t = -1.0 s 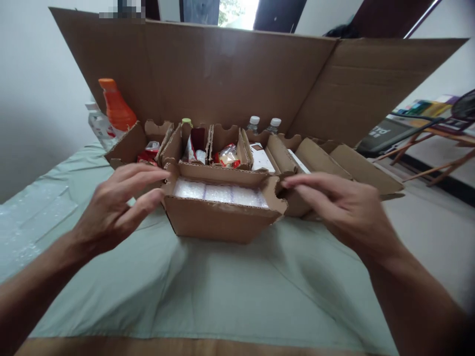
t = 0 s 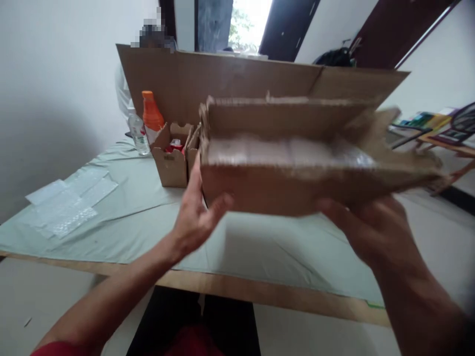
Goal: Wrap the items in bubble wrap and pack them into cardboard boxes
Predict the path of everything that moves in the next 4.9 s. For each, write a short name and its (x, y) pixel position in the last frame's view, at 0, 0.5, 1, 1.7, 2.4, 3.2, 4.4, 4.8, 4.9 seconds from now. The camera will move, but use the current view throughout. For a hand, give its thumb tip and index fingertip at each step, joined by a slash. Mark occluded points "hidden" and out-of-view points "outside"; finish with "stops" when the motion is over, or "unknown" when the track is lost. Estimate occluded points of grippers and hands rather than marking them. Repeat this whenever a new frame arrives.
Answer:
cardboard box with white and purple packs: (297, 163) (258, 173) (109, 197) (134, 158) stops
bubble wrap sheet: (286, 154) (252, 171) (101, 193) (133, 147) hidden hidden hidden hidden hidden
left hand: (218, 193)/(199, 156) (205, 208)/(178, 169) (117, 233)/(51, 224) (145, 181)/(107, 169) (157, 194)/(157, 193) (244, 222)/(245, 215) (241, 231)/(247, 227) (249, 229)/(250, 227) (249, 228)/(251, 227)
right hand: (302, 194)/(300, 190) (269, 192)/(273, 184) (149, 184)/(149, 163) (156, 203)/(150, 194) (157, 212)/(155, 206) (366, 178)/(349, 176) (316, 182)/(319, 181) unknown

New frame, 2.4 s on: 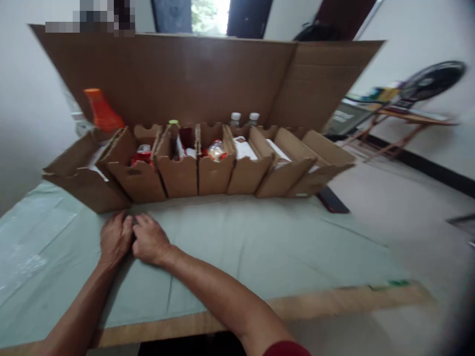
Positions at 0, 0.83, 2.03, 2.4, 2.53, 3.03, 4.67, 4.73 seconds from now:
bubble wrap sheet: hidden hidden hidden hidden hidden (289, 215) (208, 238) (207, 237)
left hand: (129, 217)/(131, 213) (238, 231)/(237, 221) (237, 239)/(241, 233) (244, 235)/(245, 233) (244, 235)/(246, 232) (254, 241)/(231, 205) (191, 222)/(190, 227) (192, 221)/(190, 227)
right hand: (133, 240)/(130, 232) (363, 164)/(342, 163) (305, 171)/(308, 169) unknown

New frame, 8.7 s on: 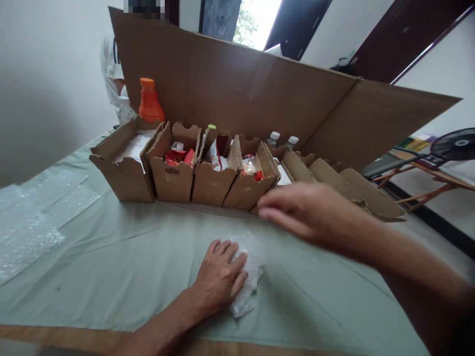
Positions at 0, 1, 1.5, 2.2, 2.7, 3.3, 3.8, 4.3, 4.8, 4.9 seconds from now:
bubble wrap sheet: hidden (230, 251) (247, 261) (247, 261) hidden hidden hidden hidden hidden hidden
bubble wrap sheet: hidden hidden hidden (181, 128) (233, 234) (226, 224) stops
bubble wrap sheet: (135, 146) (135, 146) (135, 146) (135, 146) (135, 146) (135, 146) (124, 101) (229, 243) (240, 267) (240, 267)
left hand: (243, 271)/(246, 256) (230, 262)/(228, 238) (236, 257)/(233, 238) (239, 257)/(232, 234) (228, 257)/(228, 238) (252, 270)/(238, 258) (252, 272)/(239, 256) (210, 241)/(205, 218) (222, 239)/(212, 214) (223, 229)/(212, 204)
right hand: (259, 208)/(260, 212) (242, 234)/(246, 239) (205, 145)/(205, 151) (188, 120)/(186, 122) (235, 256)/(228, 257) (136, 137)/(135, 142) (138, 104)/(142, 111) (248, 257)/(237, 258) (277, 317)/(274, 283) (264, 334)/(279, 286)

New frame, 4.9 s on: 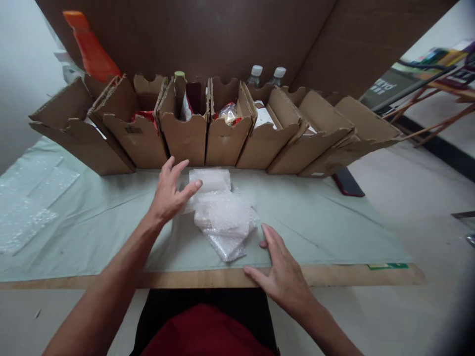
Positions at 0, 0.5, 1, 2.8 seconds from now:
bubble wrap sheet: (225, 213) (234, 216) (79, 203) (28, 185)
stack of bubble wrap sheets: (224, 225) (233, 212) (84, 201) (30, 195)
left hand: (200, 181)/(189, 161) (227, 210)/(219, 186) (51, 204)/(26, 183) outside/(3, 141)
right hand: (249, 261)/(260, 223) (226, 230)/(226, 210) (94, 222)/(76, 200) (171, 222)/(161, 214)

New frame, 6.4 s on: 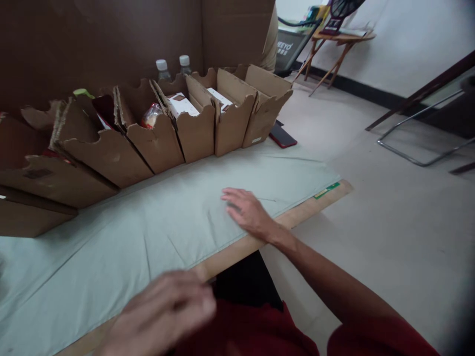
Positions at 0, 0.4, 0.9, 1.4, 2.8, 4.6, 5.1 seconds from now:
cardboard box with red snack packets: (266, 105) (266, 105) (266, 105) (266, 104) (251, 149) (226, 148) (226, 148)
left hand: (184, 315)/(197, 280) (201, 262)/(205, 244) (216, 252)/(216, 236) (213, 255)/(216, 241) (230, 184)/(215, 156) (147, 317)/(156, 282) outside
right hand: (228, 207)/(219, 201) (297, 226)/(294, 234) (280, 193)/(273, 193) (276, 108)/(270, 110) (267, 162)/(269, 151) unknown

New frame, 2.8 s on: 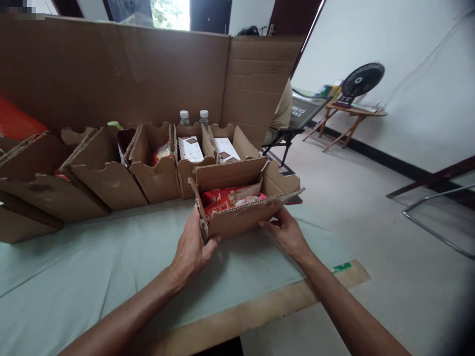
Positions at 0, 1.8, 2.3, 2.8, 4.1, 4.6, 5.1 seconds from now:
cardboard box with red snack packets: (245, 201) (223, 191) stops
bubble wrap sheet: hidden outside outside hidden (62, 304) (110, 287) (112, 292)
left hand: (214, 236)/(206, 202) outside/(84, 355) outside unknown

